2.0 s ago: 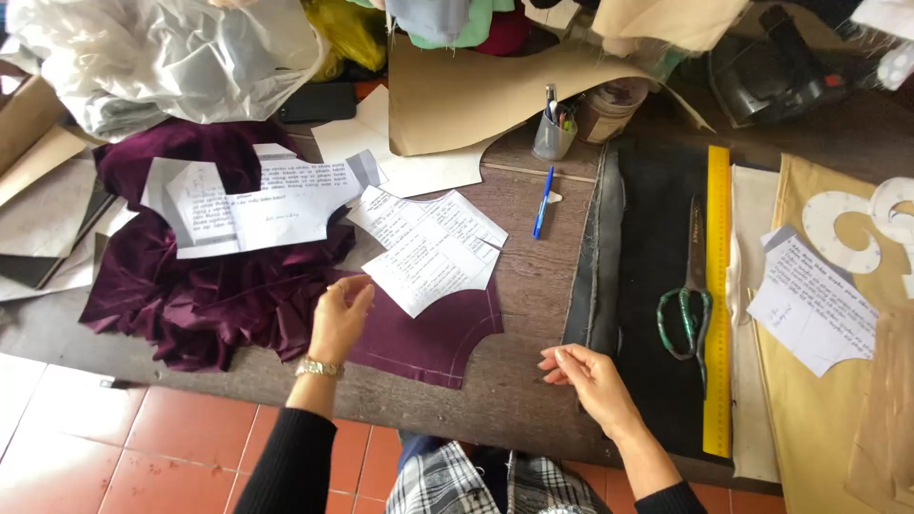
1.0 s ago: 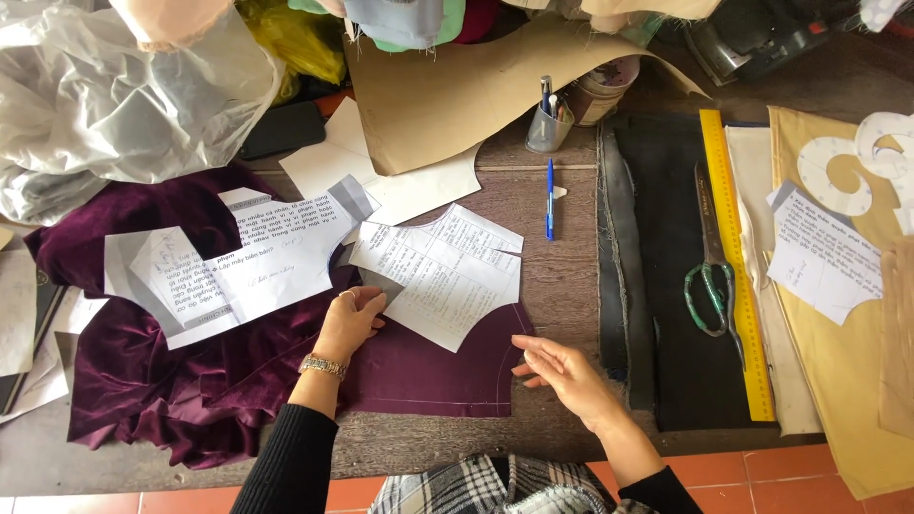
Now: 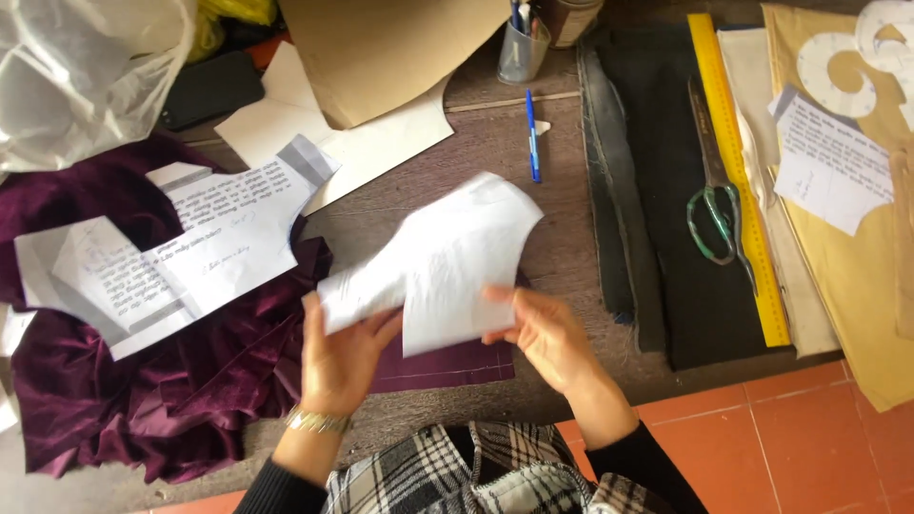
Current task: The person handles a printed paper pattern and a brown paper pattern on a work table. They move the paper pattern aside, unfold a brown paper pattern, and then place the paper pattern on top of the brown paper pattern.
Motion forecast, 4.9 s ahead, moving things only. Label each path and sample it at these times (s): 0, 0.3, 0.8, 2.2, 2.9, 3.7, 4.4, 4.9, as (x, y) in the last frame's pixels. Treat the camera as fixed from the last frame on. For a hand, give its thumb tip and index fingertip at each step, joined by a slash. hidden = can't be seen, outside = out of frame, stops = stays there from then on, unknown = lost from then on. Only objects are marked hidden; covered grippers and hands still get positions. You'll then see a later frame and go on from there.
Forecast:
white printed paper bodice pattern with a dart slit: (443, 267) (427, 302) stops
left hand: (313, 297)/(343, 277) (350, 334)/(356, 324) stops
right hand: (518, 295)/(491, 284) (489, 350)/(468, 347) (551, 296)/(550, 282) (544, 301)/(531, 287) (540, 307)/(530, 293) (535, 311)/(520, 298) stops

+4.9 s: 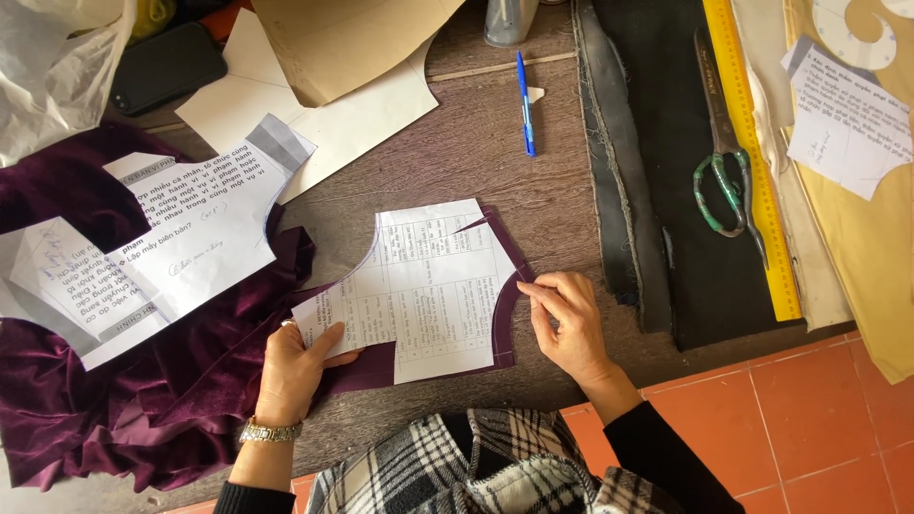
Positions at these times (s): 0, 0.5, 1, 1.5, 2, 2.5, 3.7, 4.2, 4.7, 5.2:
white printed paper bodice pattern with a dart slit: (418, 291) (418, 292) (416, 295) (415, 294) (415, 295) (414, 291) (392, 285) (332, 256) (301, 240) (325, 255)
left hand: (342, 326)/(346, 317) (341, 326)/(347, 317) (339, 323)/(334, 324) (341, 321)/(337, 324) (340, 322)/(338, 321) (339, 320)/(337, 320) (314, 327)/(314, 320) (254, 320)/(258, 303) (226, 315)/(227, 328) (249, 322)/(258, 310)

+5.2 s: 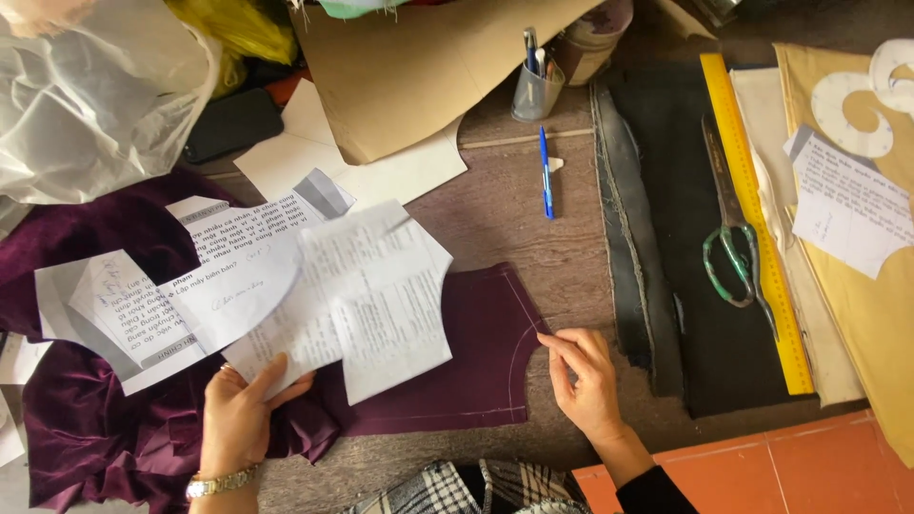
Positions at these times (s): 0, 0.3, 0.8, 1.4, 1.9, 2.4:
white printed paper bodice pattern with a dart slit: (357, 300) (396, 317) (408, 323) (411, 320) (427, 319) (476, 339)
left hand: (283, 359)/(290, 348) (320, 358)/(327, 350) (332, 352)/(342, 348) (334, 351)/(340, 352) (391, 331)/(378, 329) (396, 369)/(397, 369)
right hand: (552, 350)/(539, 337) (553, 349)/(537, 336) (552, 349)/(538, 334) (556, 344)/(538, 331) (567, 343)/(550, 333) (605, 325)/(587, 306)

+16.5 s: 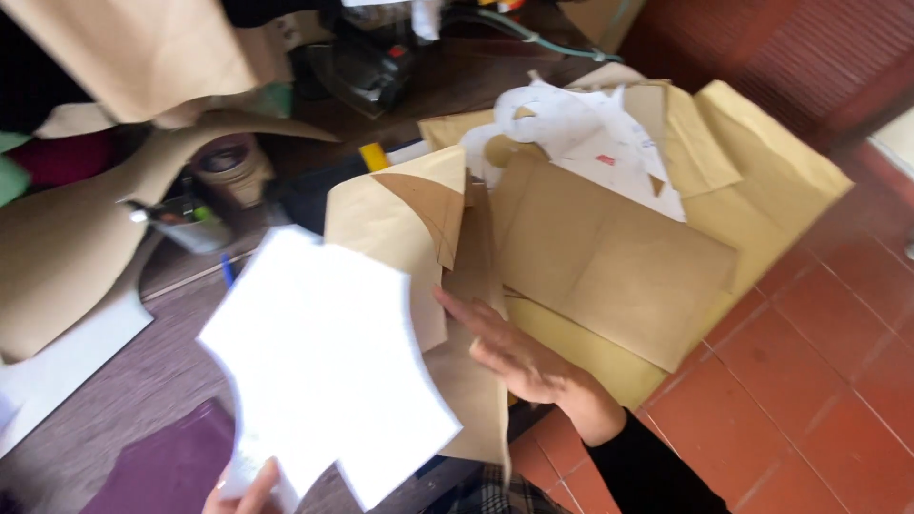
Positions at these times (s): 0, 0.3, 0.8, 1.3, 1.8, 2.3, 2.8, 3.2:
white printed paper bodice pattern with a dart slit: (326, 364) (401, 348) (501, 325) (516, 322) (527, 357) (543, 351) (456, 321) (399, 321)
large folded brown paper pattern: (417, 278) (362, 311) (390, 319) (400, 302) (396, 319) (393, 331) (377, 359) (324, 387)
left hand: (274, 469)/(263, 444) (305, 445)/(314, 435) (375, 403)/(354, 351) (355, 379)/(373, 332) (263, 332)/(278, 337) (250, 393)/(260, 409) (240, 414)/(249, 410) (236, 457)/(174, 424)
right hand: (476, 345)/(440, 293) (464, 330)/(458, 294) (538, 303)/(521, 291) (557, 311)/(545, 301) (571, 322)/(549, 317) (595, 316)/(572, 303) (471, 277)/(469, 274) (402, 281)/(405, 278)

